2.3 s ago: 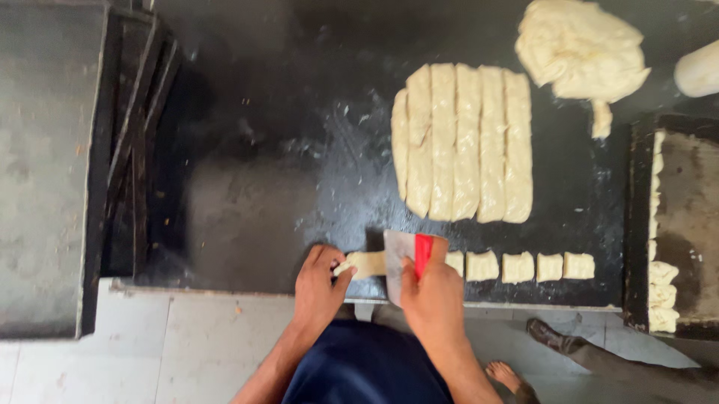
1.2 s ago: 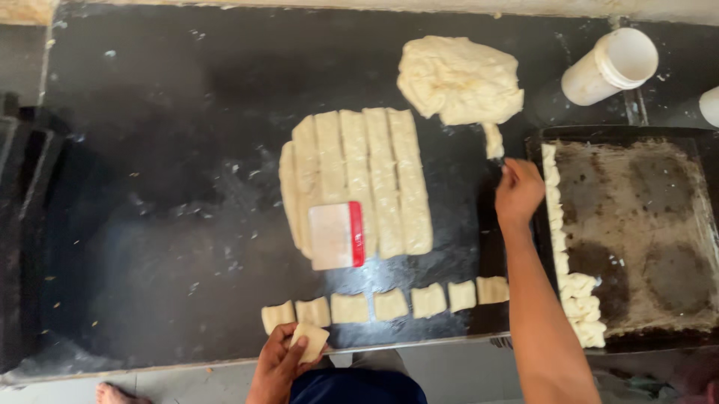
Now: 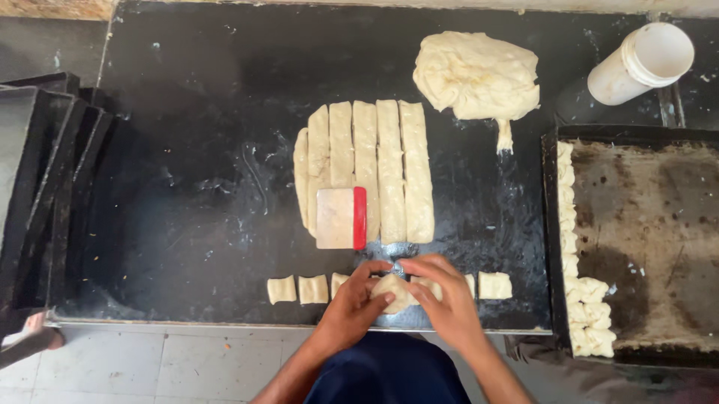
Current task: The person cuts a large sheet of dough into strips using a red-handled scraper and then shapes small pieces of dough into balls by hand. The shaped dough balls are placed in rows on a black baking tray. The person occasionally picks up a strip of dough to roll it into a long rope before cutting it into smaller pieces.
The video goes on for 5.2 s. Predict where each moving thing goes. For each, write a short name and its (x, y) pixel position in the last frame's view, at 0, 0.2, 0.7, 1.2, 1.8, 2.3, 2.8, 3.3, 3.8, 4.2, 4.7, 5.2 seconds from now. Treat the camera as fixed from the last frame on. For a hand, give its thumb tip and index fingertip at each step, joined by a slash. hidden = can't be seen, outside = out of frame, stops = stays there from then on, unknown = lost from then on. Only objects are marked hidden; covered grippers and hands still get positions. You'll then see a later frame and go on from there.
small dough piece: (392, 293) (374, 299) (353, 307) (381, 303) (494, 301) (555, 264) (579, 264) stops
small dough piece: (494, 285) (494, 285) (494, 285) (494, 285) (494, 285) (494, 285) (488, 285) (420, 284) (397, 271) (415, 273) (418, 304) (425, 313)
left hand: (393, 297)/(394, 273) (373, 298)/(382, 282) (349, 316)/(362, 298) (368, 293)/(387, 285) (494, 301)/(501, 284) (474, 278)/(467, 257) (442, 287)/(440, 270) (415, 276)/(426, 278) (395, 268)/(387, 252) (405, 267)/(415, 258) (408, 302)/(421, 288) (436, 325)/(442, 304)
right hand: (402, 292)/(397, 278) (378, 316)/(372, 298) (375, 308)/(367, 284) (369, 338)/(376, 302) (505, 313)/(496, 272) (557, 263)/(560, 249) (487, 293)/(493, 277) (510, 196)/(504, 194) (491, 159)/(487, 161) (423, 280)/(420, 270) (425, 332)/(422, 312) (445, 328)/(434, 299)

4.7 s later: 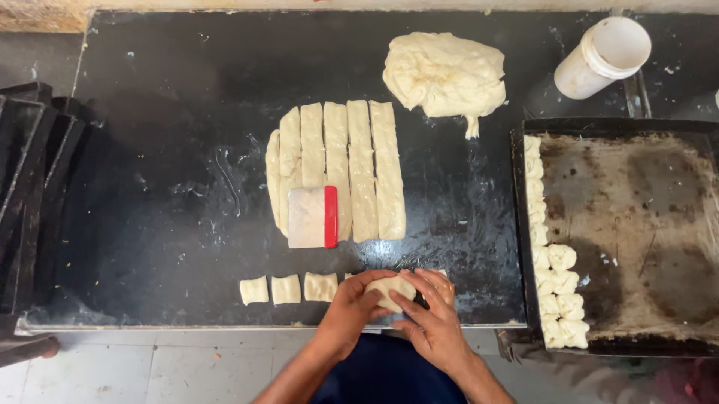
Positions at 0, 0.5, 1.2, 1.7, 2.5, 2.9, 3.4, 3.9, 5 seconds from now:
small dough piece: (391, 292) (398, 300) (424, 294) (480, 268) (554, 220) stops
small dough piece: (431, 271) (431, 271) hidden hidden (435, 281) (416, 287) (362, 276) (355, 270) (420, 295)
left hand: (382, 291)/(396, 276) (406, 310)/(412, 289) (410, 300)/(429, 276) (458, 273)/(450, 238) (389, 267)/(388, 251) (414, 283)/(421, 280) (353, 273)/(360, 265) (347, 271)/(353, 263) (419, 297)/(421, 263)
right hand: (399, 319)/(392, 298) (419, 314)/(408, 286) (421, 293)/(429, 257) (485, 275)/(479, 255) (441, 284)/(442, 271) (424, 297)/(424, 281) (462, 112)/(470, 106) (460, 101)/(460, 101) (425, 298)/(420, 281)

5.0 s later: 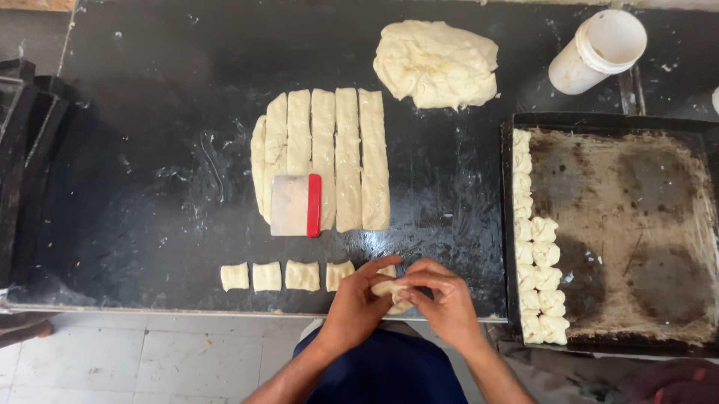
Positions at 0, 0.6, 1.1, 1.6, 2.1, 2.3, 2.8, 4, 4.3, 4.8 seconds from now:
small dough piece: (392, 294) (390, 293) (370, 284) (388, 284) (535, 203) (523, 204) (536, 206) stops
small dough piece: (386, 270) (386, 270) (386, 270) (386, 270) (386, 270) (386, 270) (375, 279) (316, 258) (352, 249) (381, 292)
left hand: (392, 296)/(396, 262) (390, 299)/(399, 283) (368, 287)/(379, 265) (387, 290)/(397, 267) (414, 262)/(410, 234) (400, 258)/(397, 236) (314, 263)/(317, 249) (321, 262)/(324, 249) (356, 251)/(360, 240) (380, 292)/(380, 261)
right hand: (398, 297)/(394, 280) (405, 292)/(403, 257) (373, 308)/(368, 285) (411, 270)/(380, 243) (539, 209)/(540, 196) (523, 207)/(525, 196) (380, 287)/(384, 277) (414, 131)/(412, 130) (395, 246)/(397, 215) (389, 278)/(380, 266)

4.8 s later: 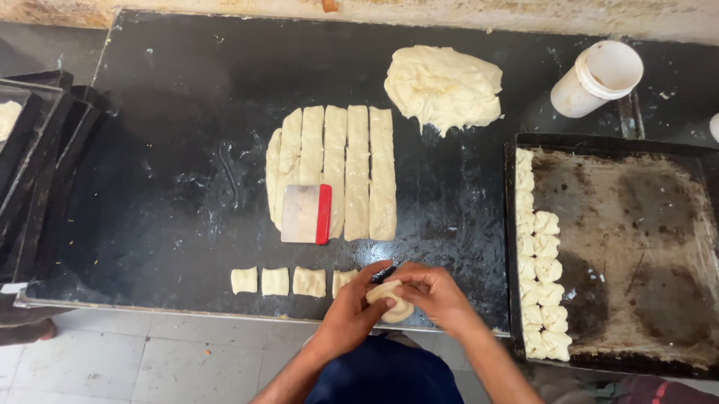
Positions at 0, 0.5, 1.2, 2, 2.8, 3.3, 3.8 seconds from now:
small dough piece: (390, 301) (398, 305) (358, 291) (494, 246) (546, 203) stops
small dough piece: (343, 282) (343, 282) (343, 282) (343, 282) (343, 282) (337, 297) (319, 269)
left hand: (389, 301)/(389, 271) (385, 319)/(406, 295) (352, 288)/(369, 277) (416, 277)/(417, 256) (331, 266)/(340, 259) (332, 293)/(342, 284) (317, 270)/(323, 260)
right hand: (398, 288)/(390, 276) (400, 305)/(408, 260) (363, 320)/(360, 290) (501, 253)/(499, 233) (436, 255)/(433, 249) (347, 301)/(351, 277) (437, 126)/(439, 119)

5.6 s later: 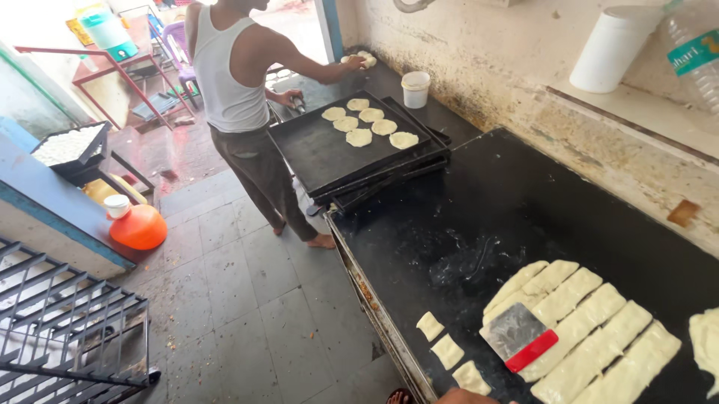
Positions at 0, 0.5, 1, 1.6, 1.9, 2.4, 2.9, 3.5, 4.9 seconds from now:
small dough piece: (471, 378) (471, 378) (471, 378) (471, 378) (471, 378) (471, 378) outside outside outside

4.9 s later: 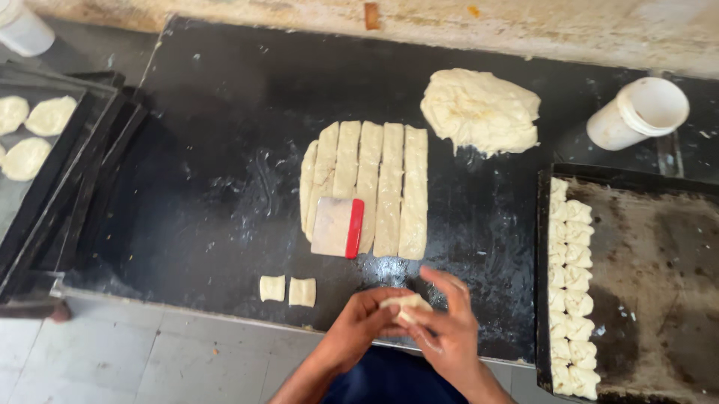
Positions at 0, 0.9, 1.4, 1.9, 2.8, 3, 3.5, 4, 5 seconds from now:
small dough piece: (406, 307) (411, 302) (463, 306) (592, 199) hidden hidden (580, 188) stops
small dough piece: (302, 292) (302, 292) (302, 292) (302, 292) (294, 288) (303, 301) (340, 295) (349, 287) (384, 304)
left hand: (393, 308)/(411, 299) (401, 293)/(417, 292) (468, 312)/(474, 289) (468, 305)/(460, 284) (230, 313)/(234, 300) (286, 304)/(296, 292) (341, 299)/(343, 287) (348, 291)/(348, 277) (383, 305)/(387, 277)
right hand: (397, 322)/(413, 282) (406, 326)/(411, 299) (476, 310)/(464, 281) (587, 207)/(590, 189) (303, 290)/(309, 277) (309, 302)/(314, 284) (493, 168)/(494, 162) (491, 149)/(489, 149) (394, 300)/(388, 287)

